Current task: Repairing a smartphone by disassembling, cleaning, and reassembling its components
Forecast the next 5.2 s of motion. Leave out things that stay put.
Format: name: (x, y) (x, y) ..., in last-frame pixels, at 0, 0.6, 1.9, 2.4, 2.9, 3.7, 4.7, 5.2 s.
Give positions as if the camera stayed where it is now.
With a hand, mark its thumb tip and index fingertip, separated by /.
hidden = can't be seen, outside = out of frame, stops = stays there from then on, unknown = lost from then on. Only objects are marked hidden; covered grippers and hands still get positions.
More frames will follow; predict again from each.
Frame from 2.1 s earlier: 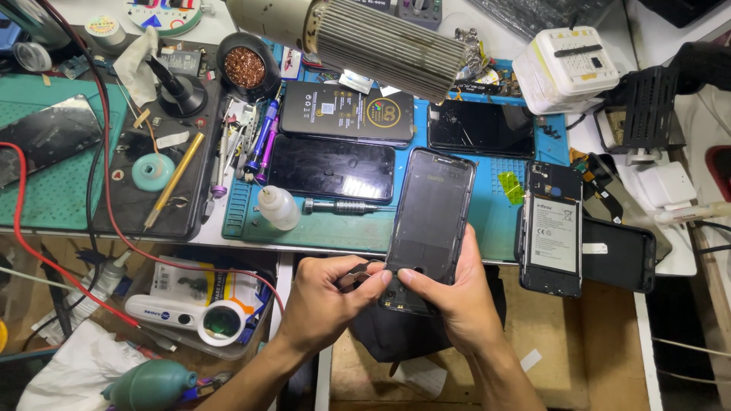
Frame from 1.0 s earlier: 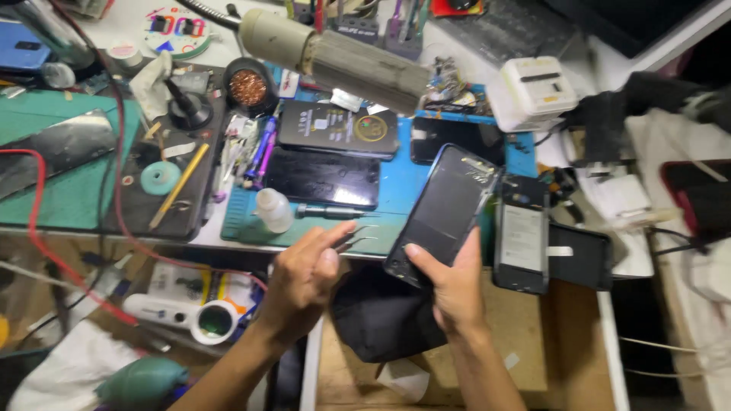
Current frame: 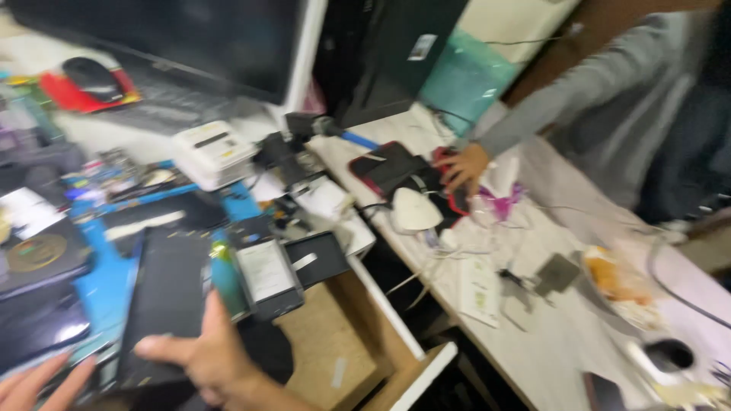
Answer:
dark phone back cover: (166, 306) (176, 285) (138, 304) (155, 299) (159, 298) (155, 300) (162, 292) (165, 292)
green rubber air blower: outside outside outside outside outside outside (74, 369) (89, 369)
left hand: (72, 393)/(90, 360) outside outside outside outside outside (37, 322)/(80, 348) (61, 315)/(90, 348)
right hand: (139, 343)/(173, 285) (145, 330)/(178, 274) (112, 362)/(144, 294) (127, 354)/(160, 293) (130, 352)/(163, 287) (128, 348)/(161, 284) (123, 342)/(166, 280) (126, 343)/(167, 281)

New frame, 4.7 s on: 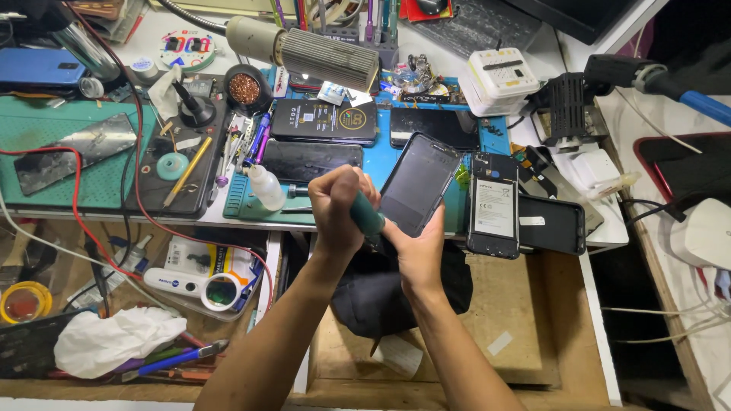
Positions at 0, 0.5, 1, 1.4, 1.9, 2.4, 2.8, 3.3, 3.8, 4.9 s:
green rubber air blower: (363, 213) (370, 218) (373, 218) (370, 206) (366, 209) (359, 223) (352, 230) (360, 234) (359, 231) (366, 212)
left hand: (355, 171)/(363, 202) (367, 173)/(368, 206) (372, 180)/(378, 205) (364, 173)/(381, 185) (359, 172)/(380, 190) (353, 182)/(367, 209) (344, 182)/(348, 220) (358, 193)/(362, 222) (356, 189)/(363, 220) (358, 163)/(365, 201)

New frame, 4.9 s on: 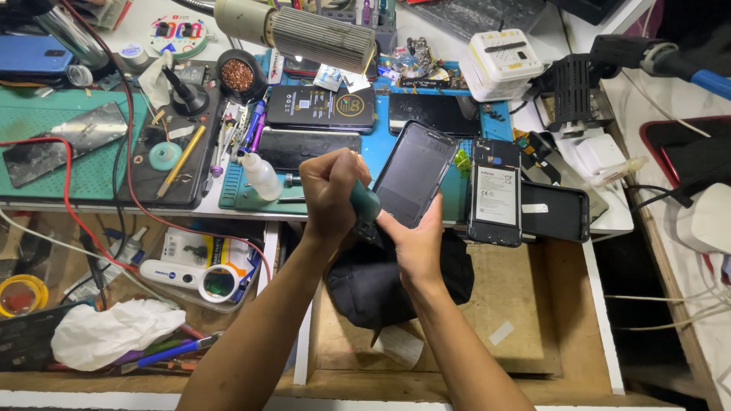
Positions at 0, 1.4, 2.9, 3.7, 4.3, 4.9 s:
dark phone back cover: (409, 182) (412, 181) (378, 195) (359, 214) (358, 214) (372, 205)
green rubber air blower: (362, 201) (355, 212) (202, 311) (378, 132) (327, 156) (329, 205)
left hand: (354, 150)/(361, 190) (351, 175)/(371, 192) (179, 281)/(218, 295) (367, 69)/(380, 113) (322, 103)/(336, 135) (301, 156)/(343, 184)
right hand: (369, 208)/(412, 174) (369, 206)/(410, 175) (356, 228)/(380, 185) (339, 248)/(368, 189) (334, 252)/(368, 185) (342, 238)/(368, 193)

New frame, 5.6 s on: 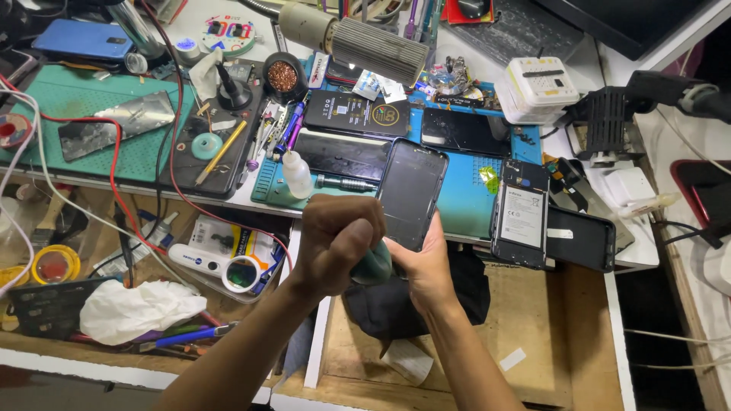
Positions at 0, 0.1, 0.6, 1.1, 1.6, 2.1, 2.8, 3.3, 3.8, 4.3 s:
dark phone back cover: (407, 203) (408, 202) (409, 202) (410, 204) (406, 209) (383, 222) (401, 214) (373, 248) (347, 299) (422, 234)
green rubber air blower: (370, 263) (370, 262) (368, 234) (384, 257) (403, 242) (424, 154) (295, 228) (228, 345) stops
left hand: (372, 226)/(368, 255) (380, 231)/(383, 254) (364, 193)/(376, 217) (393, 230)/(394, 248) (414, 198)/(411, 224) (410, 97)/(422, 126) (289, 196)/(288, 220) (324, 302)/(368, 224) (300, 299)/(384, 257) (425, 276)/(414, 186)
right hand: (376, 235)/(407, 197) (376, 234)/(412, 192) (371, 235)/(410, 192) (376, 235)/(416, 188) (369, 244)/(409, 193) (362, 254)/(399, 196) (376, 245)/(410, 191) (365, 285)/(375, 206) (367, 304)/(350, 242) (534, 233)/(548, 207)

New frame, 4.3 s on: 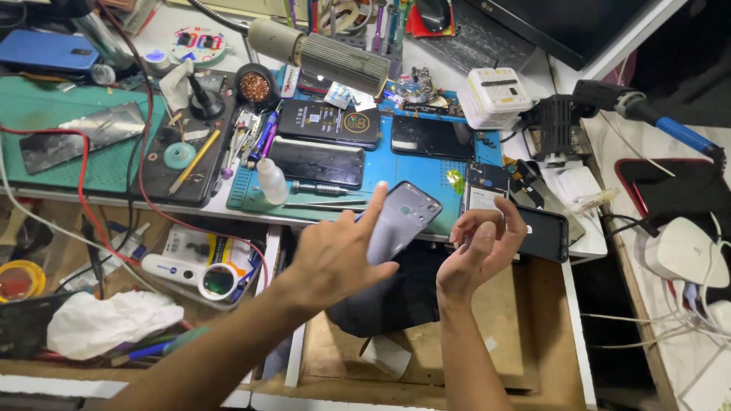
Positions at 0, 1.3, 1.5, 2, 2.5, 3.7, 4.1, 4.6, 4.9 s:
dark phone back cover: (391, 231) (421, 215) stops
crumpled white tissue: (108, 324) (152, 292) (356, 309) (360, 267) (398, 270) (367, 229) (377, 274) (411, 285) (416, 282)
left hand: (395, 270)/(382, 186) (115, 311)/(134, 289) (317, 294)/(327, 285) (444, 319)/(454, 240) (319, 245)/(355, 177) (344, 248)/(352, 227) (352, 289)/(368, 262) (395, 337)/(390, 276) (369, 327)/(389, 246)
right hand: (490, 225)/(502, 201) (438, 215)/(366, 188) (419, 225)/(348, 201) (429, 232)/(363, 205) (407, 236)/(357, 207) (424, 237)/(366, 202) (402, 272)/(330, 279) (438, 253)/(398, 204) (412, 236)/(387, 208)

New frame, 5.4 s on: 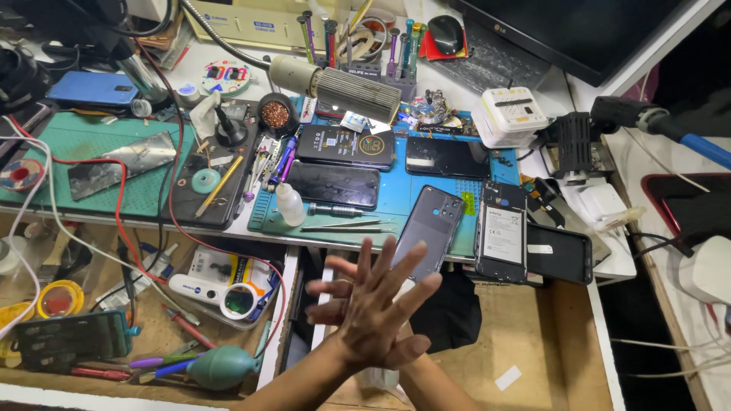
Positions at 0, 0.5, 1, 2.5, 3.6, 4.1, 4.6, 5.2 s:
crumpled white tissue: (383, 371) (390, 306) (413, 298) (172, 333) stops
opened phone with exposed battery: (503, 233) (503, 233) (503, 233) (499, 228) (501, 218) (499, 307) (496, 319) (486, 330)
left hand: (422, 347)/(434, 280) (371, 334)/(369, 230) (394, 324)/(401, 287) (471, 378)/(469, 373) (460, 337)/(463, 338) (472, 312)/(477, 314) (376, 260)/(376, 269) (314, 310)/(317, 299)
right hand: (396, 263)/(364, 237) (400, 264)/(368, 234) (425, 256)/(378, 227) (510, 219)/(543, 199) (503, 213)/(518, 215) (504, 306)/(506, 283) (501, 312)/(499, 289) (488, 328)/(484, 313)

